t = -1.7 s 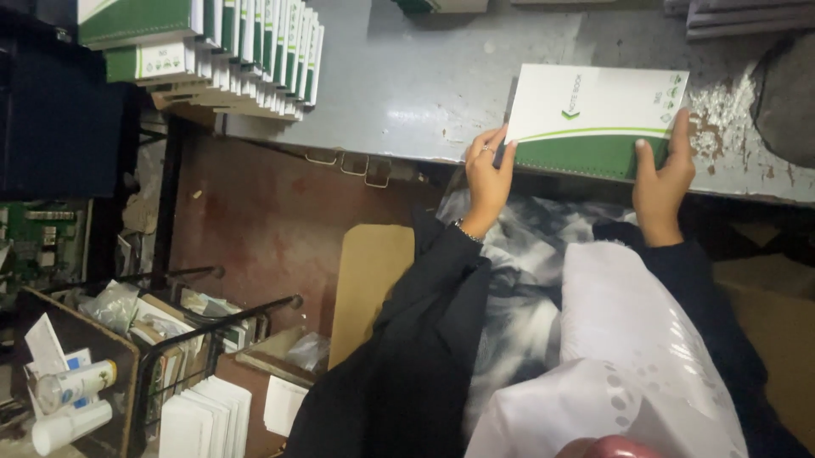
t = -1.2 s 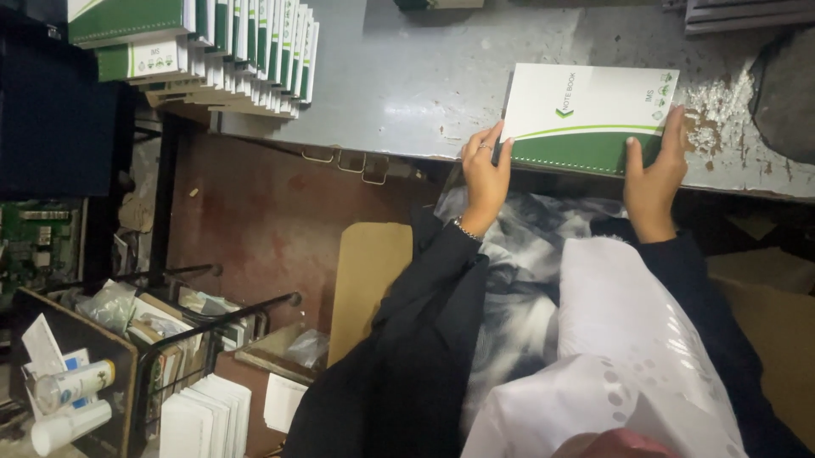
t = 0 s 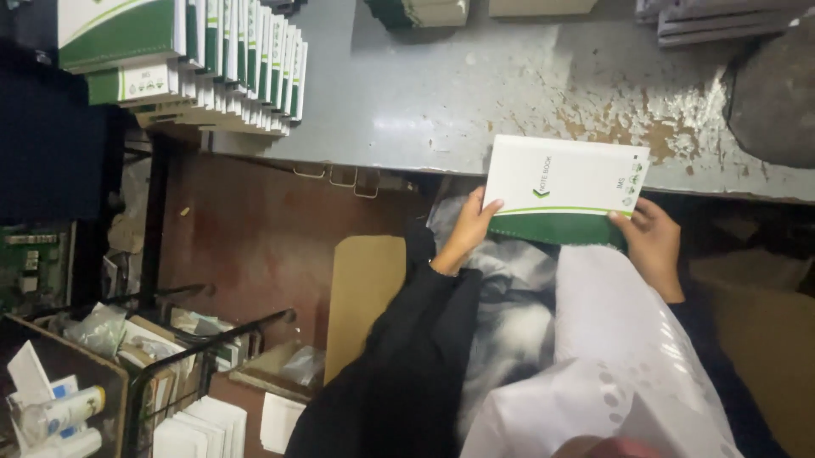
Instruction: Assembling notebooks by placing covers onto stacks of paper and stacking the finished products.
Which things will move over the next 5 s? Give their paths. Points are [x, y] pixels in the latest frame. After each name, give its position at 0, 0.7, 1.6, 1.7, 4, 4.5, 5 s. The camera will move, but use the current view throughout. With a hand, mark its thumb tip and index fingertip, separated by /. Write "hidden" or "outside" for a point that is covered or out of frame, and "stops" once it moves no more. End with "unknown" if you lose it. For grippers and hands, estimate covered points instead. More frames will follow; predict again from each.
green and white assembled notebook: [564, 191] [574, 136] [576, 145] [577, 140] hidden hidden hidden
left hand: [500, 199]/[497, 187] [498, 154]/[491, 120] [492, 157]/[490, 135] [490, 154]/[493, 134] unknown
right hand: [614, 214]/[624, 197] [633, 150]/[636, 149] [636, 162]/[646, 135] [638, 161]/[637, 146] [579, 131]/[566, 124] stops

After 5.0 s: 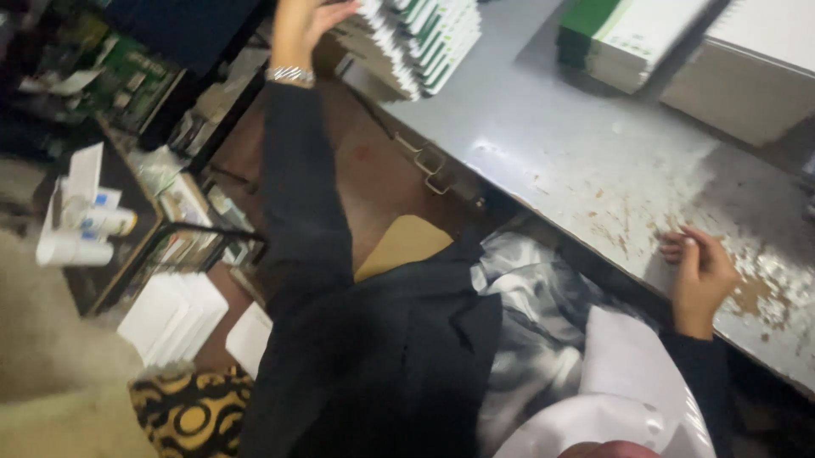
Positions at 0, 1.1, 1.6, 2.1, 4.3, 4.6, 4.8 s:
green and white front cover: [630, 18] outside [512, 98] [524, 139] stops
plain cream punched back cover: [770, 28] [770, 28] [770, 28] outside [682, 232] [698, 232] [698, 232]
block of punched printed white pages: hidden outside outside outside hidden outside [601, 298]
left hand: outside [611, 64]/[632, 44] [464, 146]/[456, 137] [479, 177]/[482, 182] [593, 214]/[591, 199] [605, 209]/[640, 268] [555, 238]/[563, 256]
right hand: [692, 240]/[683, 230] [708, 246]/[695, 234] [710, 227]/[709, 208] [778, 69]/[782, 39] outside [758, 314]/[754, 290] [629, 364]/[614, 338]

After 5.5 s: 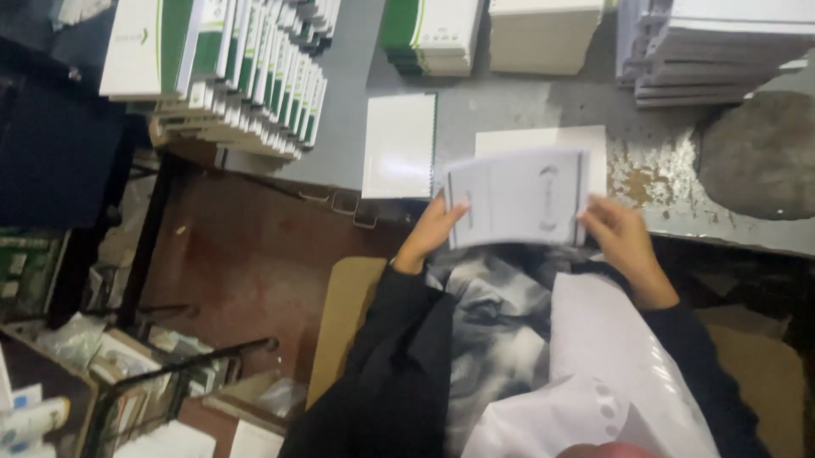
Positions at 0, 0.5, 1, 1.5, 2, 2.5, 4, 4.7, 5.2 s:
block of punched printed white pages: [516, 198] [544, 171] [549, 169] [545, 166] [548, 170] [546, 170] [548, 170] [554, 164] [538, 160]
left hand: [472, 201]/[465, 179] [481, 173]/[480, 156] [482, 175]/[469, 158] [474, 182]/[469, 170] [471, 188]/[469, 174] [473, 191]/[465, 174] [470, 187]/[471, 175] [478, 182]/[476, 170] [481, 185]/[477, 176]
right hand: [583, 217]/[586, 196] [609, 190]/[602, 191] [600, 190]/[603, 181] [605, 187]/[606, 179] [604, 189]/[603, 185] [604, 192]/[601, 183] [605, 188]/[599, 181] [607, 184]/[616, 169] [605, 180]/[612, 166]

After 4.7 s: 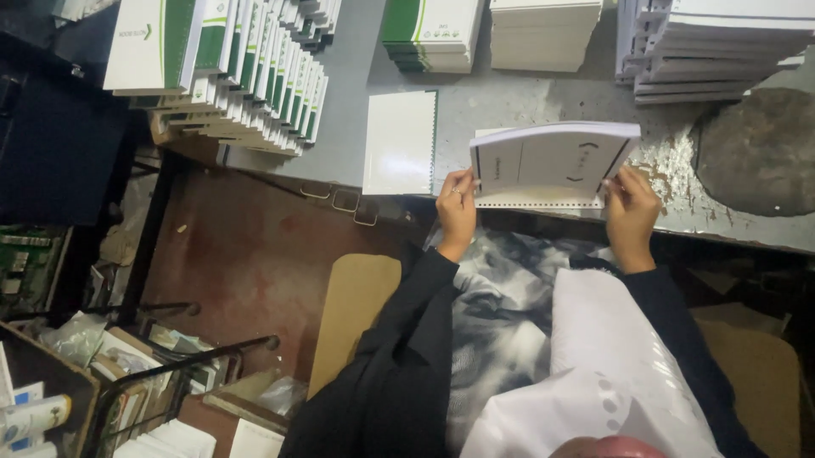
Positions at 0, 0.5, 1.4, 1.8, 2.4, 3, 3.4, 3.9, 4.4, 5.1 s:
right hand: [606, 182]/[615, 166] [604, 177]/[611, 163] [606, 177]/[606, 172] [605, 178]/[605, 173] [608, 178]/[601, 179] [604, 180]/[609, 172] [607, 181]/[608, 189] [608, 183]/[609, 189] [637, 173]/[630, 172] unknown

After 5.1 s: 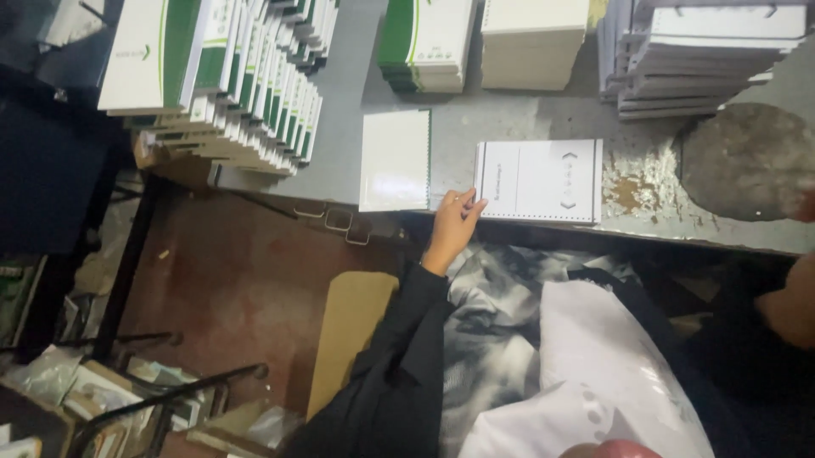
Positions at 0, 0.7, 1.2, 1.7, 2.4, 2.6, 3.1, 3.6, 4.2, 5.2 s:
green and white front cover: [395, 160] [395, 160] [395, 160] [395, 160] [375, 175] [411, 161] [513, 180] [530, 205] [543, 181] [537, 182]
left hand: [485, 202]/[473, 191] [483, 202]/[475, 192] [485, 209]/[474, 189] [478, 228]/[472, 195] [357, 211]/[362, 196] [374, 214]/[376, 225] [490, 258]/[480, 226] [465, 202]/[455, 184] [488, 187]/[471, 169] [487, 191]/[471, 174]

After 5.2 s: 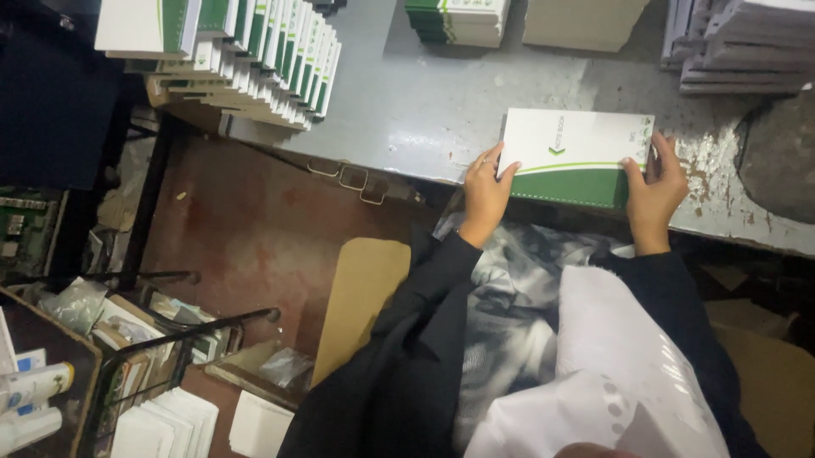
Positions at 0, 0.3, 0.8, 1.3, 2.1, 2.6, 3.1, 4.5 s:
green and white front cover: [574, 158] [574, 156] [572, 165] [569, 181] [560, 204] [595, 171] stops
left hand: [517, 164]/[501, 143] [508, 165]/[493, 146] [502, 177]/[491, 161] [482, 200]/[482, 199] [503, 215]/[503, 203] [515, 170]/[519, 155] [517, 171]/[515, 152] [511, 176]/[514, 161]
right hand: [625, 159]/[650, 136] [653, 159]/[674, 138] [647, 180]/[662, 159] [662, 220]/[656, 229] [619, 242]/[618, 226] [646, 189]/[649, 193] [647, 190]/[650, 197] [654, 191]/[656, 201]

